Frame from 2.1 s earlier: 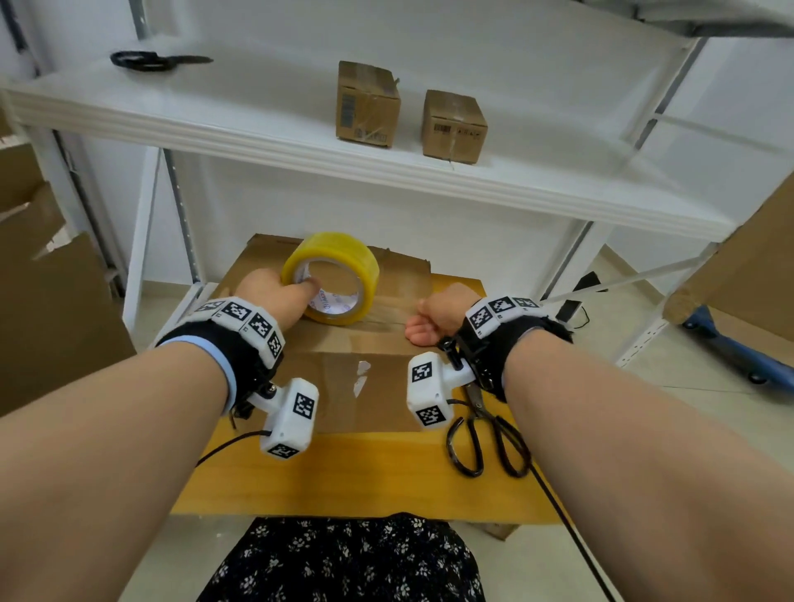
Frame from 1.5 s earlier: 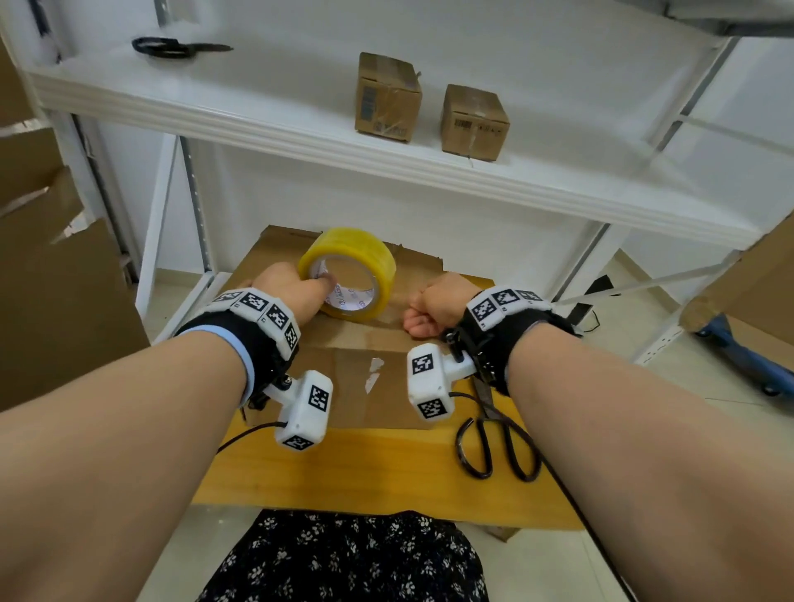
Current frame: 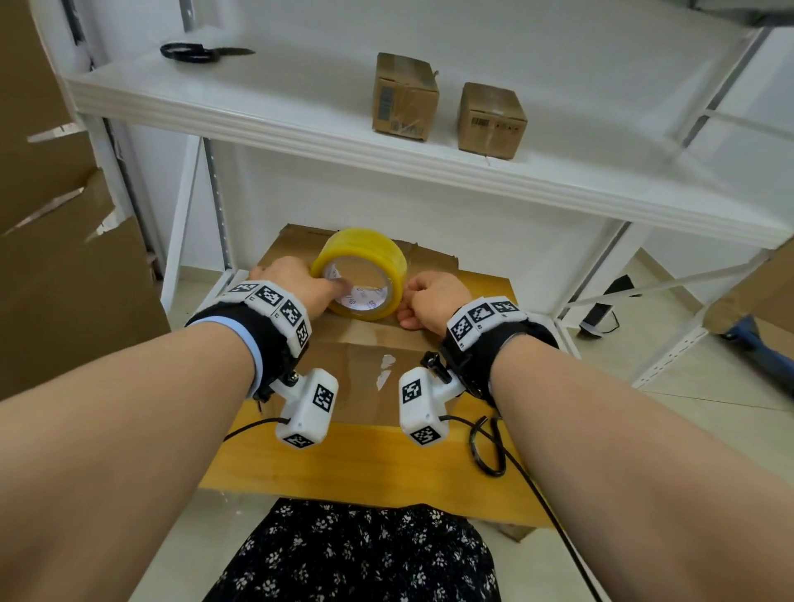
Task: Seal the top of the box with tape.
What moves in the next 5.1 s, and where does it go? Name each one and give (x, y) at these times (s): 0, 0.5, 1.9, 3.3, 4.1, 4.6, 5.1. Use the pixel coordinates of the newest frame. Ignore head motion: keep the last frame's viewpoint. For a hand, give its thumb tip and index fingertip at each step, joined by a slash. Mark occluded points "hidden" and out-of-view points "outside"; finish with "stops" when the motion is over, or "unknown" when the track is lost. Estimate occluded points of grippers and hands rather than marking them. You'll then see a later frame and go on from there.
yellow tape roll: (360, 273) (376, 274) (372, 277) (338, 275) stops
left hand: (352, 278)/(319, 297) (365, 283)/(335, 300) (362, 286)/(328, 304) (331, 281)/(313, 307) (334, 282)/(314, 306) (344, 280)/(319, 291) (333, 286)/(317, 301)
right hand: (409, 299)/(399, 301) (412, 314)/(414, 307) (416, 317)/(410, 315) (450, 314)/(446, 318) (417, 352)/(420, 341) (408, 357)/(411, 328) (402, 344)/(403, 312)

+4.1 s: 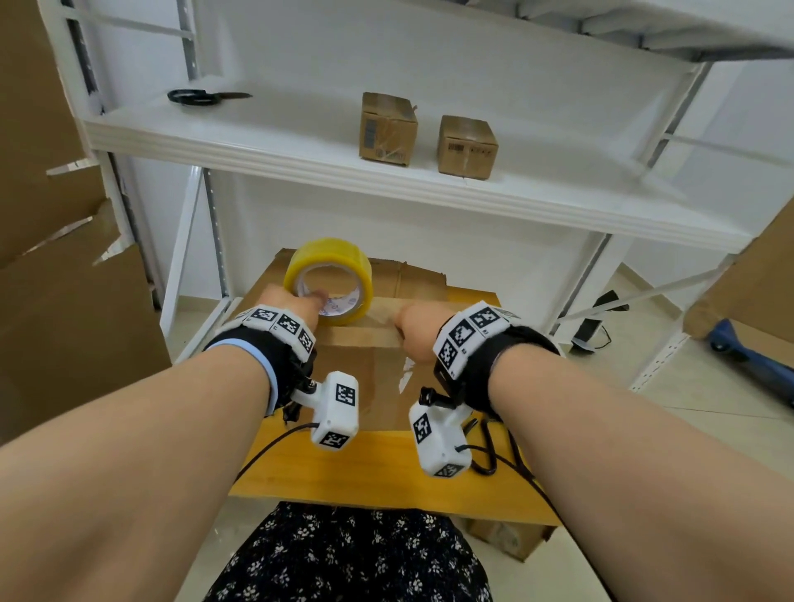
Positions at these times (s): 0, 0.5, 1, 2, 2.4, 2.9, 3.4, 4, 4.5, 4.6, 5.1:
yellow tape roll: (329, 282) (330, 283) (334, 282) (324, 283) (307, 282) (308, 282) (305, 281) (305, 281) (305, 281) (296, 279) (277, 279)
left hand: (325, 287)/(307, 309) (334, 285)/(311, 297) (324, 291)/(310, 304) (325, 293)/(307, 297) (299, 285)/(280, 305) (313, 289)/(292, 307) (310, 290)/(287, 307) (307, 290)/(284, 309) (312, 290)/(287, 309) (297, 294)/(284, 307) (306, 286)/(287, 316)
right hand: (407, 360)/(410, 350) (395, 357)/(399, 331) (390, 345)/(391, 317) (368, 339)/(374, 321) (377, 358)/(371, 313) (387, 357)/(395, 342) (368, 358)/(361, 319) (349, 355)/(350, 319) (354, 357)/(352, 308) (354, 356)/(348, 315) (363, 342)/(358, 323)

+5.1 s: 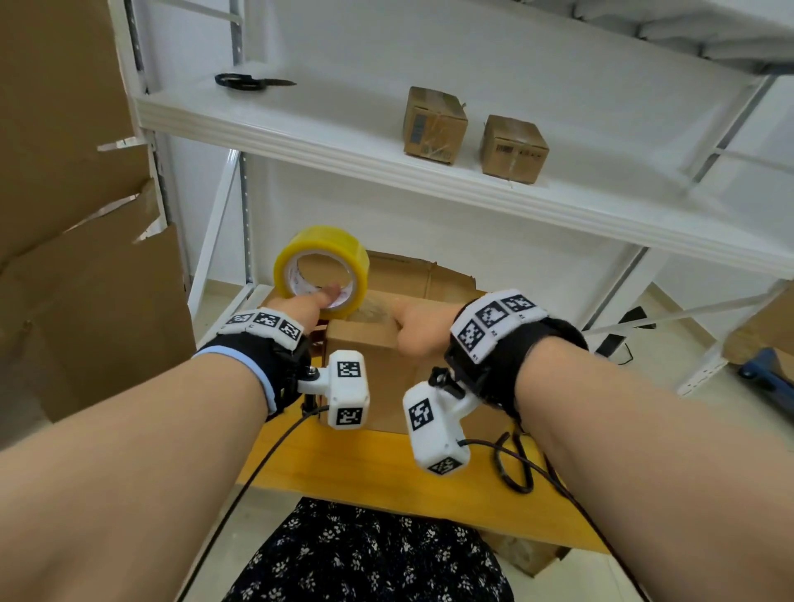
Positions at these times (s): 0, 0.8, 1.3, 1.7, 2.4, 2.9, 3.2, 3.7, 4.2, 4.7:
yellow tape roll: (321, 271) (309, 273) (296, 282) (297, 281) (294, 290) (292, 295) (288, 305) (299, 321) (304, 326) (303, 332)
left hand: (353, 281)/(326, 309) (324, 290)/(316, 302) (326, 295)/(324, 316) (328, 292)/(323, 313) (319, 304)/(320, 320) (315, 306)/(318, 323) (315, 316)/(322, 330) (300, 318)/(272, 258) (271, 317)/(292, 291) (283, 338)/(273, 285)
right hand: (407, 343)/(400, 322) (388, 354)/(393, 323) (375, 336)/(380, 315) (372, 349)/(376, 311) (358, 343)/(361, 300) (347, 355)/(348, 292) (358, 367)/(348, 302) (357, 362)/(345, 297) stops

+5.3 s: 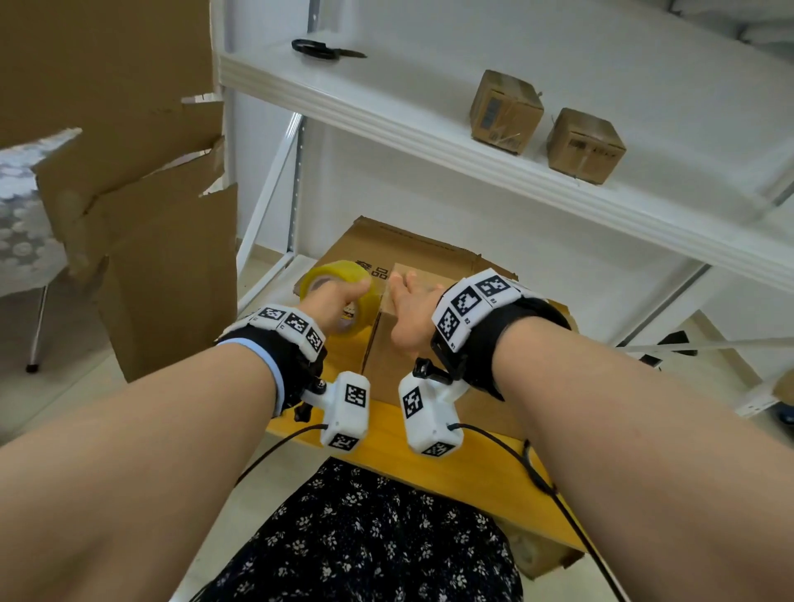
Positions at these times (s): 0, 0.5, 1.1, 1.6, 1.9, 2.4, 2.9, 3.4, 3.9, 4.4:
yellow tape roll: (339, 295) (336, 292) (334, 292) (334, 294) (328, 295) (328, 269) (416, 133) (528, 170) (559, 201) (546, 200)
large brown cardboard box: (409, 356) (409, 356) (409, 356) (409, 356) (436, 338) (431, 334) (460, 288) (525, 321) (522, 343) (523, 342)
left hand: (369, 284)/(359, 300) (380, 277)/(365, 297) (382, 277)/(368, 317) (382, 277)/(365, 315) (381, 273)/(349, 300) (380, 250)/(357, 277) (473, 163)/(435, 193) (584, 221)/(521, 232) (601, 255)/(548, 242) (598, 257)/(532, 233)
right hand: (405, 335)/(401, 275) (408, 339)/(401, 274) (420, 260)/(426, 271) (394, 277)/(401, 286) (395, 297)/(426, 251) (403, 322)/(415, 235) (443, 249)/(514, 188) (593, 208)/(568, 223) (585, 258)/(572, 241) (588, 264)/(576, 245)

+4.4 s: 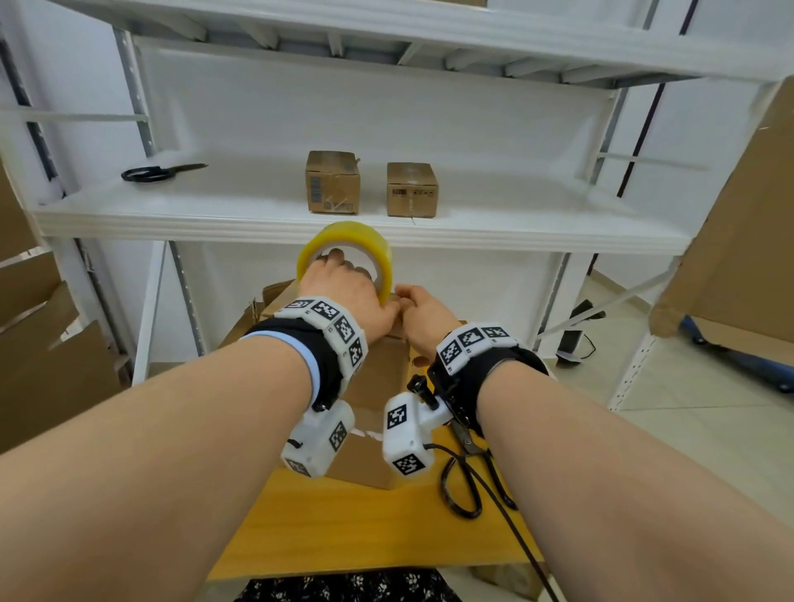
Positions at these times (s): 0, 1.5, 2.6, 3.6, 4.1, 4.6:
yellow tape roll: (345, 262) (317, 256) (320, 262) (321, 263) (305, 264) (300, 265)
large brown cardboard box: (370, 391) (322, 387) stops
left hand: (401, 296)/(351, 290) (326, 298)/(322, 286) (322, 283)/(305, 290) (329, 276)/(302, 298) (285, 270)/(273, 292) (280, 271)/(271, 296)
right hand: (403, 302)/(397, 286) (394, 309)/(381, 308) (328, 320)/(358, 326) (314, 330)/(353, 306) (318, 339)/(351, 296) (323, 344)/(357, 284)

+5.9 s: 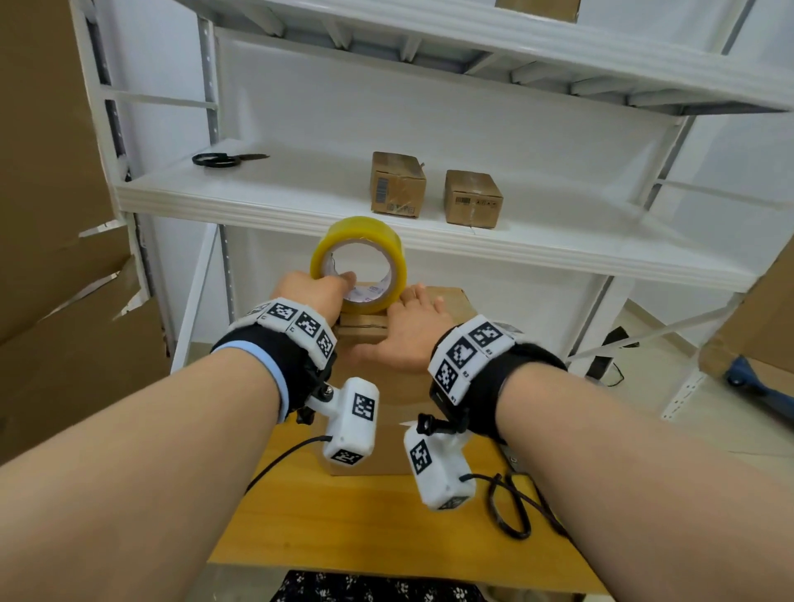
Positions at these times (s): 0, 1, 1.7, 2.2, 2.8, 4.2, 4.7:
yellow tape roll: (359, 264) (336, 266) (340, 267) (317, 265) (328, 267) (315, 268) (315, 268)
large black-handled scissors: (517, 487) (517, 487) (517, 487) (517, 487) (517, 487) (533, 469) (526, 458)
left hand: (353, 267)/(335, 294) (333, 270)/(303, 290) (341, 279)/(316, 297) (331, 284)/(303, 303) (291, 221)/(269, 205) (472, 291)/(463, 308) (474, 288)/(464, 299)
right hand: (348, 349)/(390, 297) (362, 363)/(384, 289) (344, 358)/(369, 301) (347, 355)/(374, 284) (368, 351)/(393, 291) (527, 456)/(529, 462) (512, 472)/(522, 472)

